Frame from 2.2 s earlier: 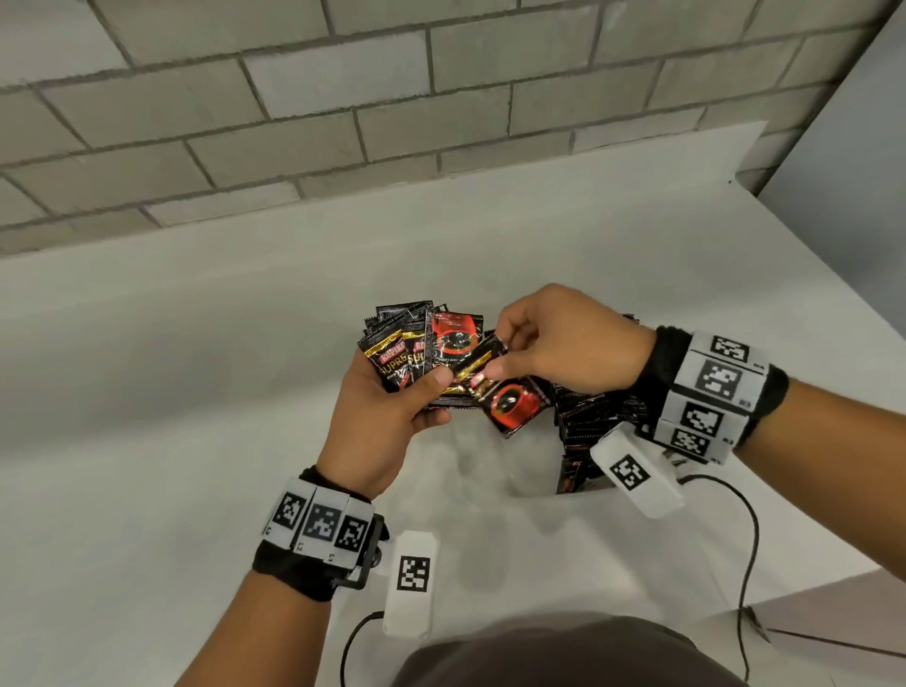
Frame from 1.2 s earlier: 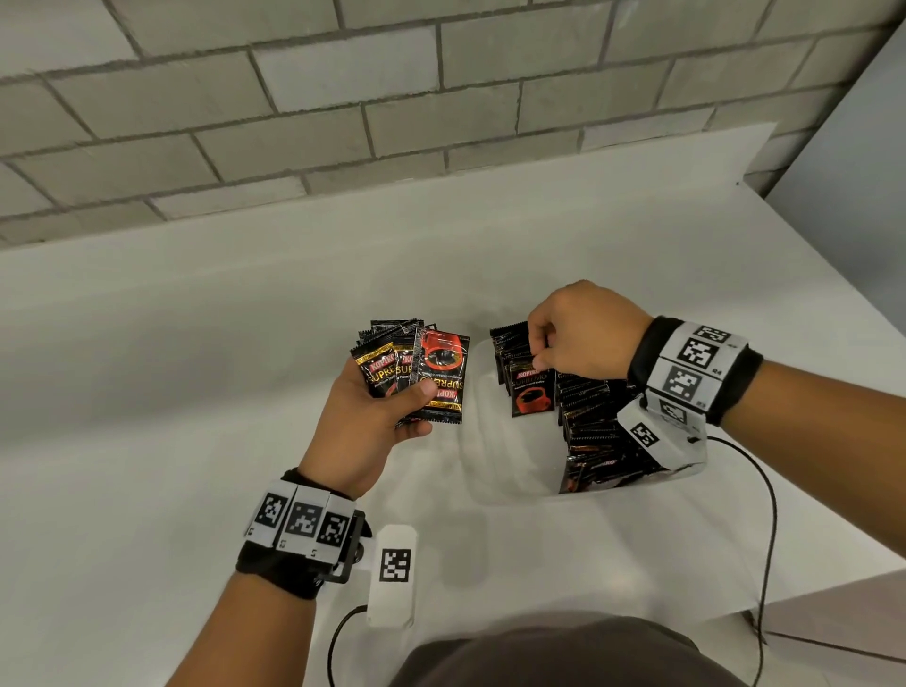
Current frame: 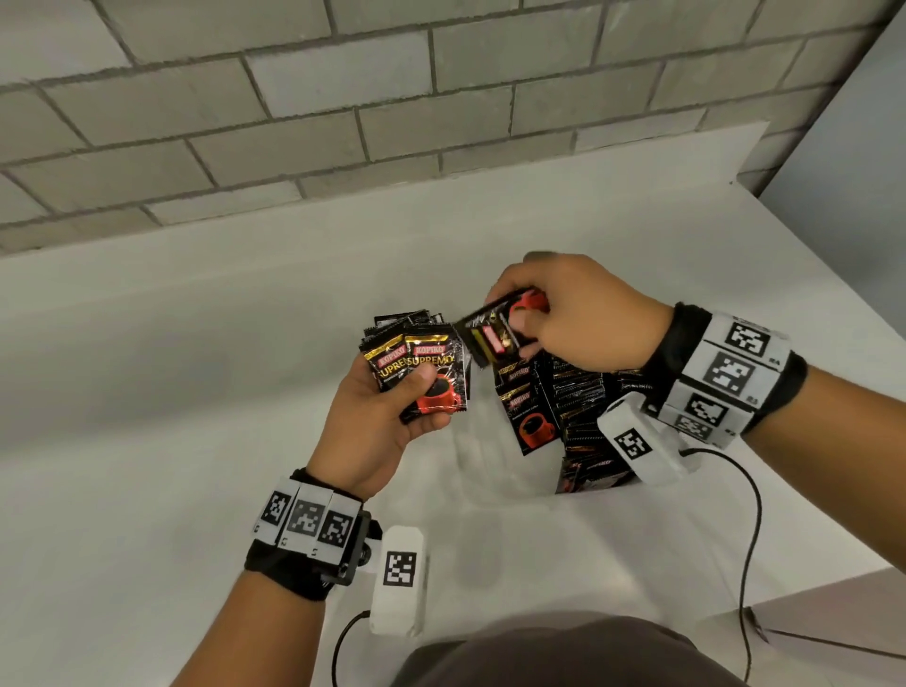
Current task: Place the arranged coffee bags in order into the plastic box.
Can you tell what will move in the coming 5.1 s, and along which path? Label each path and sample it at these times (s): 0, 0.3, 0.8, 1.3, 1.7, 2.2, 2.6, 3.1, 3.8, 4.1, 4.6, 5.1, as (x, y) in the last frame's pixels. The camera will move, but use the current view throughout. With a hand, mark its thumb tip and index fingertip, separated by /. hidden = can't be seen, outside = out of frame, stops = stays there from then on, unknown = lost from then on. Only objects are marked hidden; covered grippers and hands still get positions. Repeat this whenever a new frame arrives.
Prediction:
bunch of black coffee sachets: (418, 363) (424, 358) (434, 363) (417, 368) (396, 370) (402, 378) (475, 350) (589, 309) (606, 297) (612, 301) (613, 301) (599, 306)
black and red coffee sachet: (504, 326) (487, 334) (483, 387) (499, 363) (529, 411) (523, 447) (523, 447) (535, 450) (539, 421) (542, 415) (538, 390) (536, 403)
left hand: (428, 370)/(422, 345) (447, 370)/(437, 334) (467, 384)/(445, 338) (420, 367)/(424, 346) (392, 370)/(395, 352) (403, 374)/(405, 359) (473, 348)/(476, 316) (520, 418)/(496, 400) (515, 406)/(516, 379) (516, 405)/(522, 378) (508, 383)/(514, 359) (516, 402)/(511, 363)
right hand: (513, 317)/(486, 303) (500, 348)/(496, 325) (487, 377)/(479, 321) (509, 363)/(499, 334) (528, 395)/(511, 369) (533, 385)/(516, 371) (472, 385)/(458, 308) (581, 336)/(583, 279) (597, 321)/(604, 261) (602, 326)/(611, 266) (602, 325)/(609, 265) (588, 332)/(596, 272)

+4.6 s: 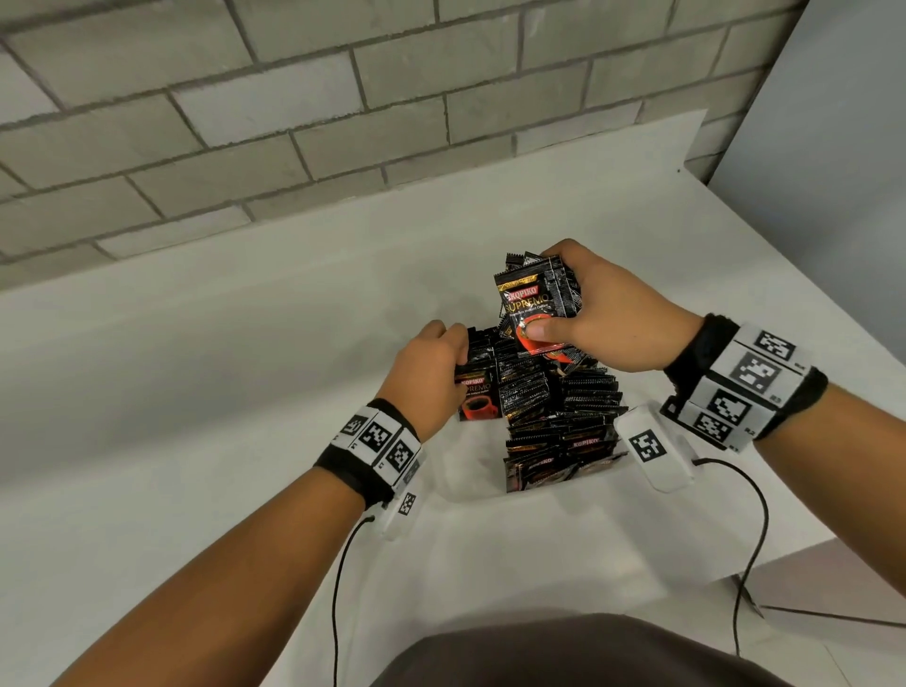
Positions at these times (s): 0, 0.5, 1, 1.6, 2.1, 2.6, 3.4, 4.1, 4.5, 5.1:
bunch of black coffee sachets: (538, 303) (525, 309) (438, 339) (400, 359) (385, 361) (375, 357) (304, 357) (342, 374) (379, 360) (377, 362)
black and red coffee sachet: (478, 394) (477, 407) (472, 417) (472, 417) (472, 417) (472, 417) hidden hidden hidden hidden
black and red coffee sachet: hidden hidden (432, 342) (427, 310) (463, 299) (450, 352) (463, 400) (481, 420) (468, 431) (468, 431)
black and red coffee sachet: hidden hidden hidden hidden hidden hidden (336, 355) (370, 375) (414, 360) (402, 384)
left hand: (455, 389)/(458, 364) (465, 406)/(455, 369) (433, 374)/(446, 324) (418, 364)/(423, 336) (405, 374)/(395, 352) (418, 387)/(400, 345) (337, 383)/(322, 351) (368, 402)/(354, 366) (412, 388)/(403, 350) (409, 382)/(406, 356)
right hand: (528, 328)/(534, 267) (515, 335)/(521, 276) (445, 376)/(438, 319) (440, 314)/(431, 313) (466, 298)/(448, 260) (449, 337)/(443, 313) (456, 380)/(443, 370) (474, 391)/(472, 373) (422, 351)/(420, 322) (410, 371)/(390, 358)

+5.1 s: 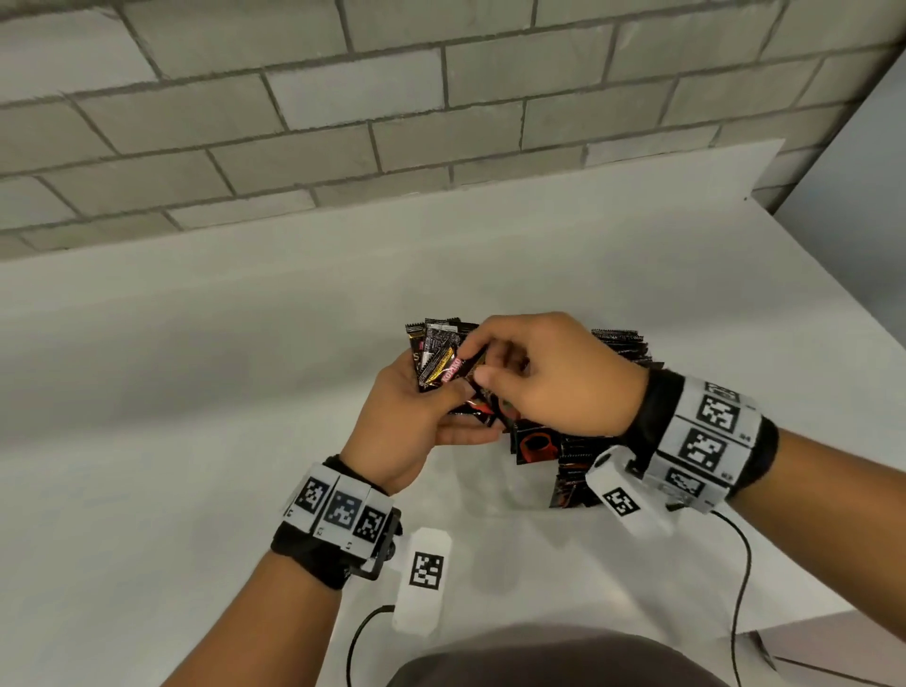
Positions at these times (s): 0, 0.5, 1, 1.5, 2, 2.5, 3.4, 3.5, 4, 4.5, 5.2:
bunch of black coffee sachets: (443, 360) (439, 354) (439, 347) (395, 346) (413, 361) (433, 370) (451, 363) (448, 359) (440, 360) (436, 359) (467, 358)
black and red coffee sachet: (478, 385) (515, 381) (510, 374) (522, 392) (536, 447) (536, 462) stops
black and red coffee sachet: hidden hidden hidden (428, 352) (444, 368) (456, 379) (521, 349) (527, 344) (525, 295) (531, 364) (519, 375)
left hand: (475, 384)/(472, 357) (457, 372)/(457, 344) (483, 367)/(466, 338) (417, 350)/(410, 336) (432, 368)/(426, 355) (431, 392)/(446, 368) (455, 385)/(473, 361) (460, 386)/(466, 354) (449, 363)/(470, 364) (443, 364)/(453, 355) (491, 386)/(495, 355)
right hand: (480, 373)/(462, 357) (493, 374)/(482, 328) (506, 367)/(508, 325) (516, 381)/(525, 373) (529, 438)/(540, 405) (520, 389)/(540, 385) (523, 332)/(524, 307) (528, 327)/(525, 277) (541, 280)/(536, 263) (543, 342)/(527, 331) (521, 352)/(510, 315)

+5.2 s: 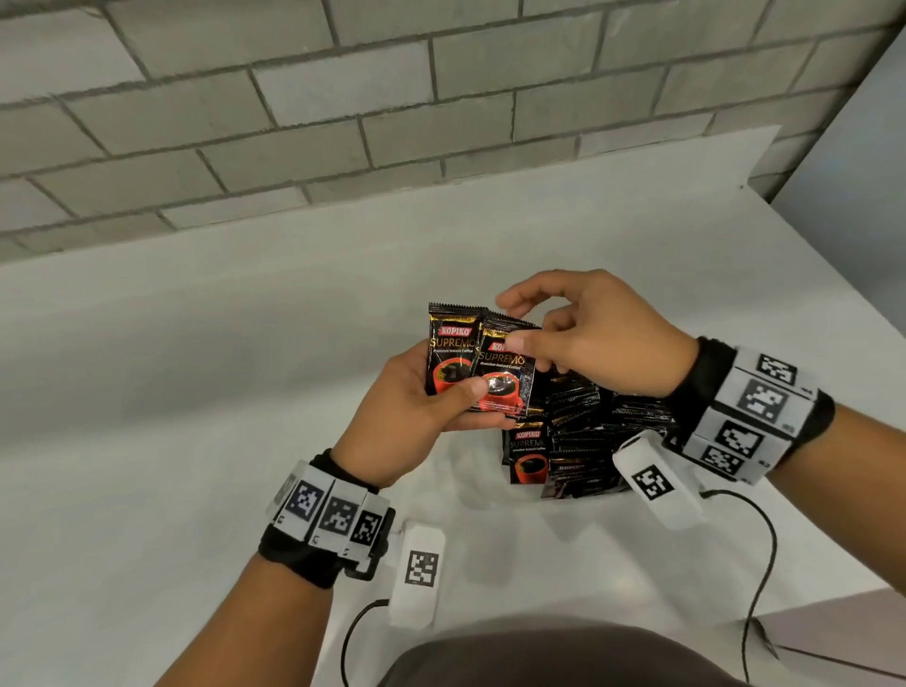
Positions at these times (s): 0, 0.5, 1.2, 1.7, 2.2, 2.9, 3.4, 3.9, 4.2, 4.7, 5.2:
bunch of black coffee sachets: (456, 351) (370, 356) (464, 400) (492, 371) (506, 429) hidden hidden hidden hidden hidden hidden
black and red coffee sachet: (504, 367) (519, 445) (514, 469) (514, 469) (514, 469) hidden hidden hidden hidden hidden hidden
left hand: (480, 379)/(484, 348) (377, 374)/(388, 345) (444, 391)/(432, 383) (453, 414)/(450, 389) (469, 439)/(479, 429) (518, 456)/(504, 409) (528, 446)/(518, 419) (532, 471)/(511, 389) (519, 455)/(510, 389) (517, 459)/(519, 402) (515, 446)/(515, 409)
right hand: (509, 344)/(498, 307) (515, 426)/(510, 413) (530, 381)/(511, 370) (512, 357)/(510, 347) (520, 401)/(505, 394) (613, 498)/(582, 415) (598, 458)/(596, 436) (671, 471)/(663, 469) (664, 451)/(644, 449) (575, 486)/(545, 493) (577, 489)/(557, 488)

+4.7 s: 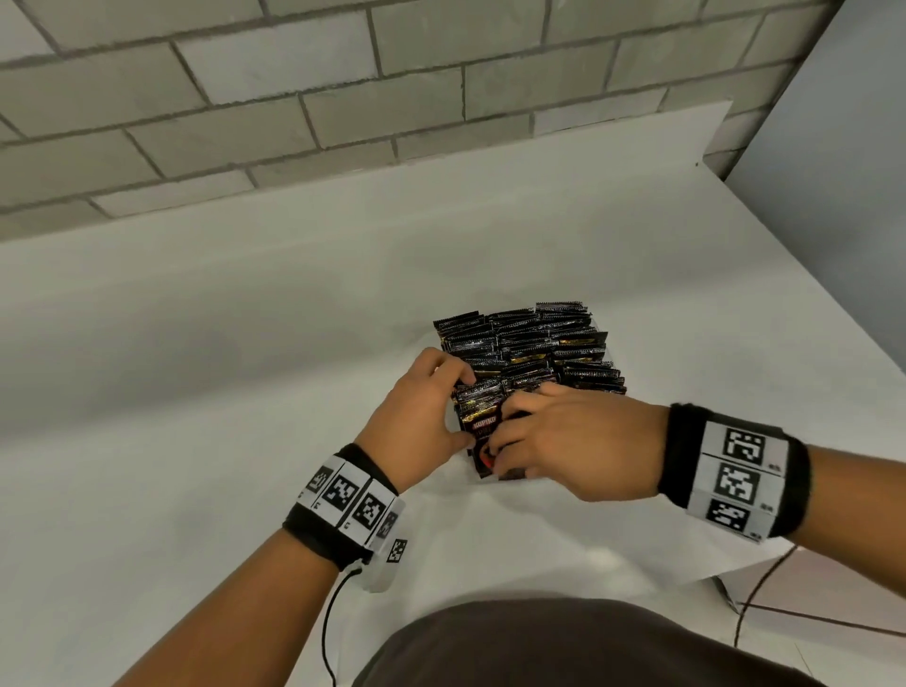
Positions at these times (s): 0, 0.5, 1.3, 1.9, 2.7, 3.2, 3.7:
left hand: (472, 442)/(472, 386) (471, 430)/(469, 393) (475, 424)/(443, 324) (476, 422)/(446, 325) (539, 453)/(525, 424) (467, 436)/(459, 416) (480, 431)/(474, 406)
right hand: (525, 466)/(497, 475) (528, 469)/(510, 469) (599, 430)/(606, 417) (611, 428)/(604, 418) (609, 448)/(598, 410) (608, 443)/(603, 407) (612, 441)/(609, 406)

